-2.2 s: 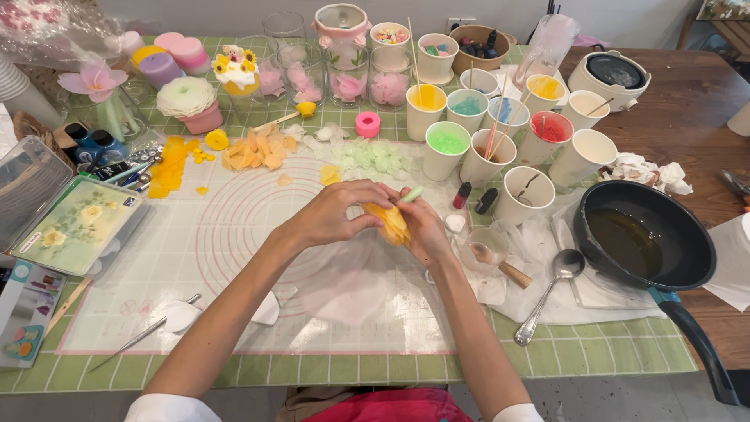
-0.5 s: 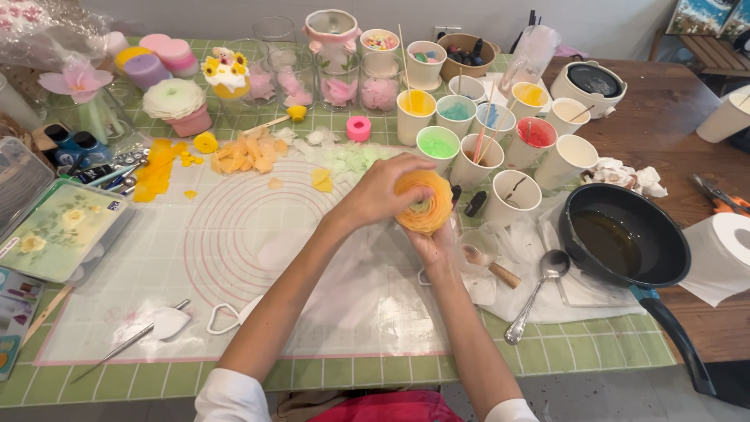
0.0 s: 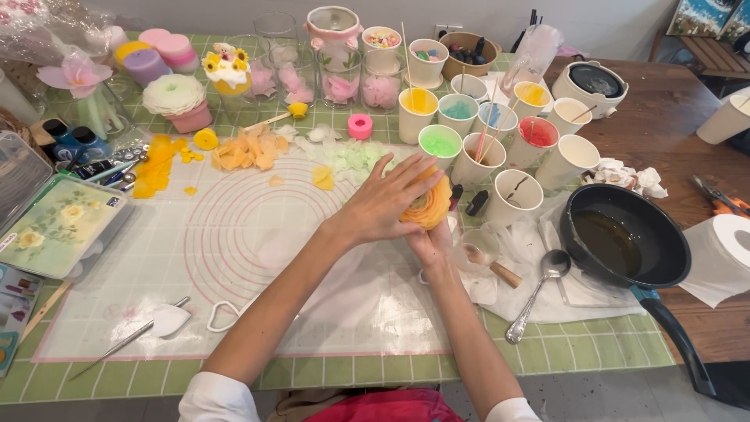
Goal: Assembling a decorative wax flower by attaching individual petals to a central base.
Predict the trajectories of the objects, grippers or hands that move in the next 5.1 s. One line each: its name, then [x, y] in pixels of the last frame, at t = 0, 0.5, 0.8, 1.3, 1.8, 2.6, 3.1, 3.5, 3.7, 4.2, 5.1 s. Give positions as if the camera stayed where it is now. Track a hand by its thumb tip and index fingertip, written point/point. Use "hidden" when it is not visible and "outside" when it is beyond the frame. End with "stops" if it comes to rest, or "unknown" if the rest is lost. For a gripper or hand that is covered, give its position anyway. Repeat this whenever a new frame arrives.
yellow-orange wax flower with green stem: [428, 202] [423, 197] [428, 196] [422, 192] [416, 196] [412, 189] [413, 189] [413, 191] [412, 192] [418, 208] [390, 231]
left hand: [417, 234]/[441, 174] [423, 225]/[440, 176] [433, 228]/[449, 178] [407, 215]/[404, 159] [399, 229]/[398, 162] [423, 238]/[419, 198] [430, 239]/[431, 198] [441, 247]/[434, 196] [443, 245]/[434, 188] [427, 233]/[431, 186] [402, 192]/[414, 174]
right hand: [440, 194]/[424, 175] [421, 195]/[406, 178] [433, 192]/[416, 173] [440, 186]/[410, 170] [434, 188]/[406, 175] [424, 197]/[410, 186] [425, 197]/[407, 187] [429, 197]/[414, 185] [430, 195]/[414, 182] [424, 201]/[405, 193] [401, 214]/[385, 213]

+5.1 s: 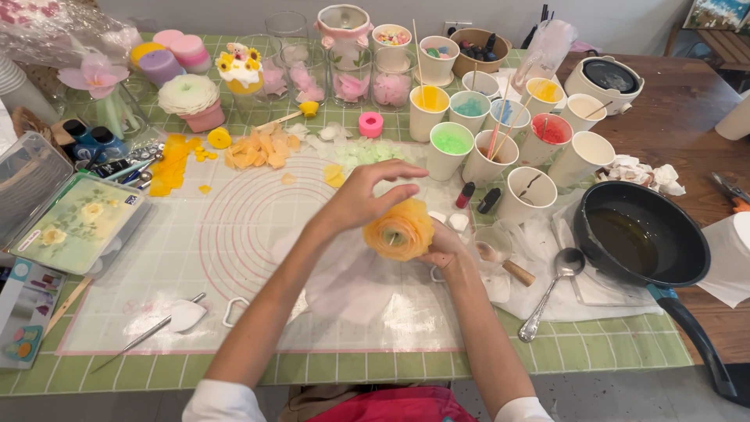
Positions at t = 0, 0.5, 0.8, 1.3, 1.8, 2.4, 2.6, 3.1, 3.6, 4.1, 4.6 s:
yellow-orange wax flower with green stem: [398, 230] [395, 240] [395, 243] [396, 232] [400, 217] [394, 221] [393, 220] [376, 218] [385, 231] [384, 227] [404, 234]
thin pale orange wax petal: hidden hidden hidden hidden hidden [353, 151] [385, 151] [567, 181] [553, 176] [538, 171] [522, 166]
left hand: [413, 191]/[425, 174] [419, 216]/[421, 216] [417, 220]/[422, 214] [396, 171]/[402, 164] [319, 170]/[317, 164] [346, 151]/[341, 146] [377, 150]/[375, 143] [557, 173]/[564, 166] [625, 222]/[629, 226] [628, 230]/[632, 227] [517, 162]/[517, 156]

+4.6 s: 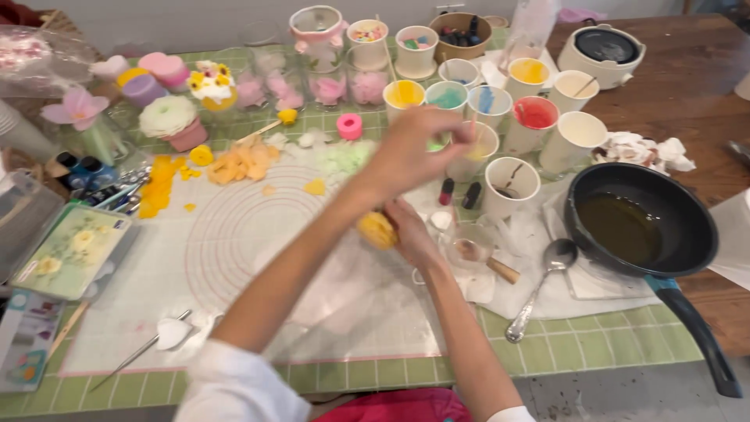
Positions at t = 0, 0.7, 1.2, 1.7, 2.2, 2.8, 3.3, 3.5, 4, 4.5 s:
left hand: [468, 146]/[468, 140] [368, 198]/[371, 197] [369, 197]/[374, 199] [357, 200]/[371, 198] [346, 202]/[355, 200] [358, 242]/[364, 202] [356, 231]/[366, 206] stops
right hand: [388, 198]/[375, 202] [395, 190]/[376, 192] [396, 195]/[379, 196] [392, 194]/[381, 194] [385, 198]/[383, 192] [385, 199]/[384, 194] [386, 197]/[386, 192] stops

